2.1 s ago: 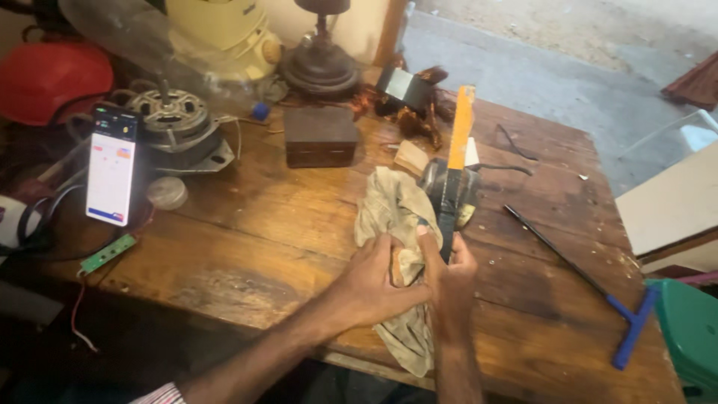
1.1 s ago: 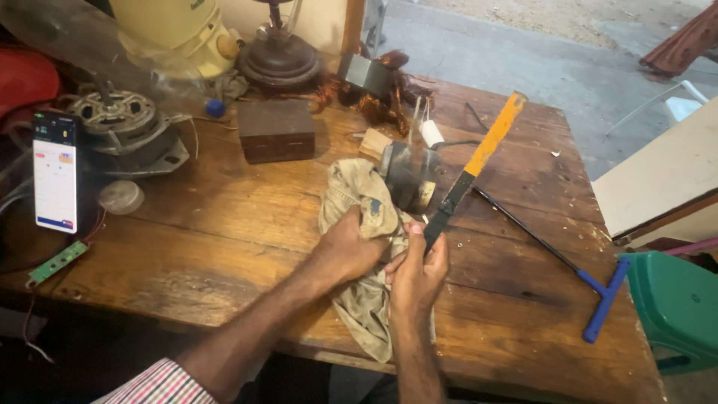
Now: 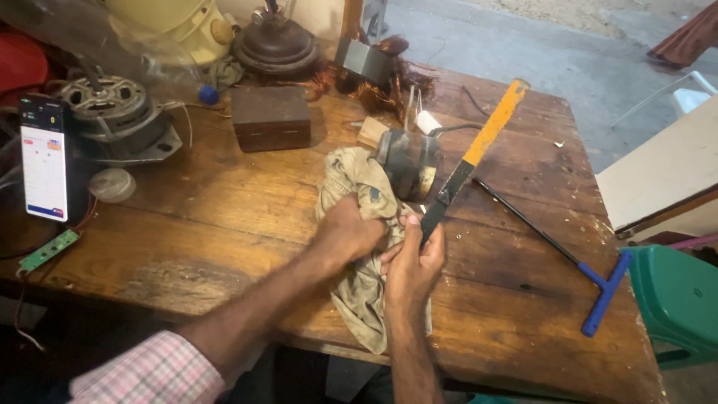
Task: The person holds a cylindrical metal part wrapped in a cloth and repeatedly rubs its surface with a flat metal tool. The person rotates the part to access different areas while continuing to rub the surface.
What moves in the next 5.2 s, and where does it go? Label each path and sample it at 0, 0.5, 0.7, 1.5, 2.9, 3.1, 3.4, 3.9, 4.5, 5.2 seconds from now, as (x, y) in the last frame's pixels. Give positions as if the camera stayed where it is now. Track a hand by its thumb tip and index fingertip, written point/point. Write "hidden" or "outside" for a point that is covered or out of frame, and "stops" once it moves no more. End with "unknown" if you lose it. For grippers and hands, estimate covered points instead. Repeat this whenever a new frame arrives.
flat orange and black metal blade: (468, 165) (473, 169) (462, 162) (443, 150) (445, 151) (444, 154) (443, 153) (443, 157) (472, 165) (443, 158)
dirty beige cloth: (368, 241) (362, 243) (373, 244) (372, 241) (361, 222) (363, 226) (363, 225) (363, 232) (369, 241) (367, 242)
dark cylindrical metal motor: (408, 165) (407, 166) (403, 164) (402, 159) (395, 155) (396, 157) (396, 157) (395, 157) (400, 161) (402, 162)
left hand: (377, 224)/(368, 208) (373, 224)/(367, 212) (378, 219)/(366, 202) (380, 215)/(380, 201) (375, 230)/(350, 198) (371, 231)/(349, 200) (373, 230)/(349, 201) (381, 221)/(366, 201) (383, 228)/(361, 207) (382, 228)/(360, 208)
right hand: (414, 219)/(408, 220) (421, 221)/(412, 217) (434, 228)/(421, 233) (426, 211)/(433, 217) (422, 210)/(425, 218) (423, 211)/(426, 221) (422, 210)/(419, 218) (420, 213)/(421, 220) (437, 218)/(424, 221) (425, 217)/(419, 218)

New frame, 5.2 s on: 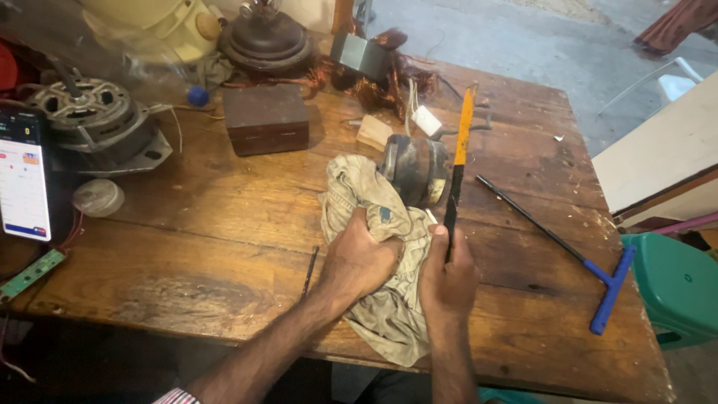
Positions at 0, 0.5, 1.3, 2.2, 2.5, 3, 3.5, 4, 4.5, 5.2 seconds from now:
flat orange and black metal blade: (459, 166) (457, 172) (502, 186) (503, 186) (497, 186) (496, 185) (494, 184) (490, 184) (487, 185) (484, 180)
dirty beige cloth: (381, 256) (379, 254) (387, 261) (389, 260) (393, 251) (395, 250) (384, 252) (387, 248) (385, 248) (386, 238)
left hand: (398, 242)/(372, 219) (398, 239)/(369, 214) (402, 252)/(378, 222) (404, 255)/(366, 220) (419, 249)/(371, 212) (412, 231)/(384, 201) (379, 244)/(357, 201) (397, 220)/(392, 201) (390, 215)/(385, 197) (220, 258)/(190, 229)
right hand: (442, 229)/(433, 228) (440, 239)/(439, 237) (461, 248)/(456, 239) (459, 247)/(455, 244) (455, 246)/(451, 240) (455, 245)/(453, 239) (456, 245)/(452, 241) (453, 245)/(449, 241) (452, 245)/(449, 239) (445, 245)/(447, 239)

